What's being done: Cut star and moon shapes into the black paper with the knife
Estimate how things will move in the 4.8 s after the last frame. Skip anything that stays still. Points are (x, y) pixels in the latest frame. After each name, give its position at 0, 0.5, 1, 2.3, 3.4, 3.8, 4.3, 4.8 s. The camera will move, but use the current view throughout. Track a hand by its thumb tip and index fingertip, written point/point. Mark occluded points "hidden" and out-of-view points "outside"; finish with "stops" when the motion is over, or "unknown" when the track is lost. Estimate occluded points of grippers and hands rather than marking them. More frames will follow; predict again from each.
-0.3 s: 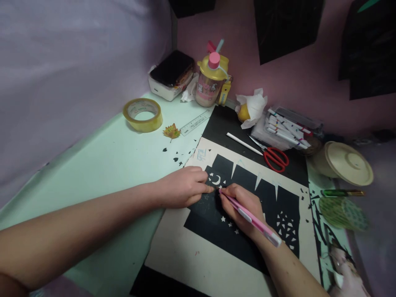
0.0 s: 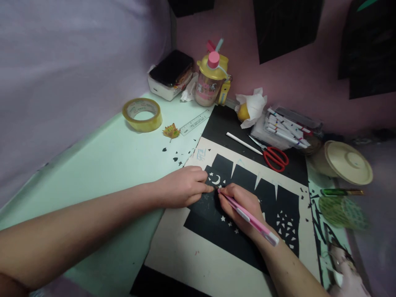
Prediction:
pink craft knife: (249, 216) (247, 215) (249, 216) (248, 216) (259, 207) (254, 202) stops
right hand: (221, 197)/(221, 199) (221, 197)/(220, 198) (221, 196)/(221, 199) (221, 196)/(221, 198) (230, 194)/(226, 191) (226, 192)/(228, 195) stops

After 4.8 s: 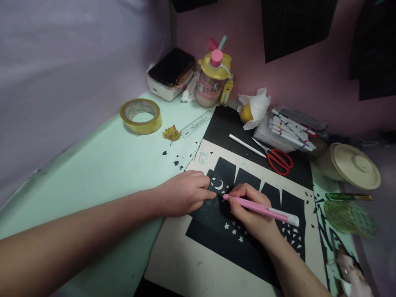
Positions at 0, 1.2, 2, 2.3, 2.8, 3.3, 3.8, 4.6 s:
right hand: (230, 198)/(233, 203) (230, 197)/(234, 203) (232, 194)/(228, 194) (232, 195)/(228, 195) (232, 197)/(228, 199) stops

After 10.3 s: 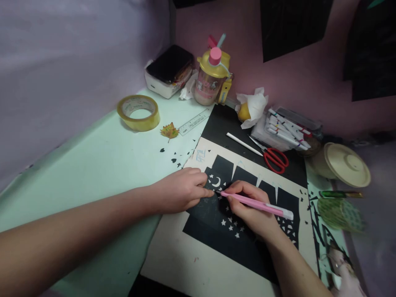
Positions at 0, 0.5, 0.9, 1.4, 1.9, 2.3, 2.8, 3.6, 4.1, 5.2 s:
pink craft knife: (256, 204) (256, 204) (256, 209) (249, 230) (241, 247) (235, 254) (242, 254) (234, 256) (236, 258) (243, 251)
black paper with cut-out shapes: (243, 218) (243, 218) (244, 219) (247, 221) (245, 208) stops
left hand: (202, 191)/(214, 194) (202, 193)/(214, 194) (200, 197)/(213, 196) (201, 208)/(208, 206) (200, 201)/(214, 195) (201, 203)/(215, 195) (200, 202)/(215, 195) (203, 203)/(212, 200) stops
right hand: (229, 197)/(226, 197) (229, 196)/(228, 199) (228, 194)/(224, 195) (223, 208)/(220, 208) (220, 215)/(218, 212) (220, 214)/(214, 215) (222, 214)/(218, 213) (218, 213)/(215, 216) (220, 216)/(216, 220) (221, 213)/(219, 214)

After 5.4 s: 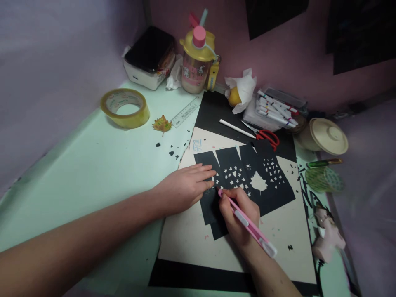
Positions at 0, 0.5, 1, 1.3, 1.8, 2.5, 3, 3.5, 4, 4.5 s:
pink craft knife: (247, 222) (248, 217) (249, 216) (250, 216) (254, 220) (258, 186) (255, 185) (254, 178) (258, 180) (255, 192)
left hand: (204, 188)/(214, 184) (203, 188)/(213, 185) (203, 189)/(213, 185) (203, 189)/(213, 185) (202, 191)/(213, 186) (206, 191)/(215, 191) (211, 194)/(212, 194) (204, 188)/(213, 189) (206, 191)/(214, 193) (208, 192)/(213, 192)
right hand: (223, 195)/(221, 198) (224, 194)/(222, 198) (225, 192)/(222, 196) (225, 193)/(221, 196) (228, 194)/(226, 195) (234, 188)/(227, 189) (232, 189)/(224, 191) (228, 181)/(223, 183) (232, 182)/(227, 180) (231, 188)/(226, 188)

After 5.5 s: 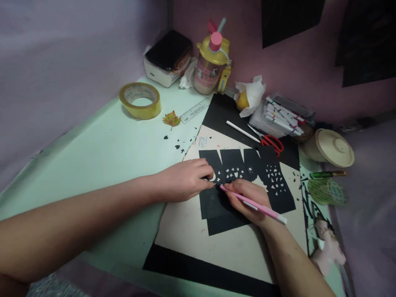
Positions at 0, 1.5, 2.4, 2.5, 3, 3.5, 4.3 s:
pink craft knife: (253, 204) (253, 211) (255, 211) (255, 210) (251, 227) (250, 242) (245, 249)
black paper with cut-out shapes: (245, 188) (246, 186) (246, 186) (245, 185) (242, 182) (233, 176) (214, 171)
left hand: (210, 184)/(210, 187) (209, 183)/(213, 187) (209, 183)/(212, 186) (207, 183)/(212, 186) (208, 191)/(214, 194) (207, 199)/(222, 194) (206, 201)/(219, 195)
right hand: (229, 194)/(224, 193) (229, 194)/(225, 195) (230, 194)/(227, 198) (231, 194)/(229, 200) (230, 203)/(226, 207) (230, 215)/(226, 218) (229, 215)/(225, 217)

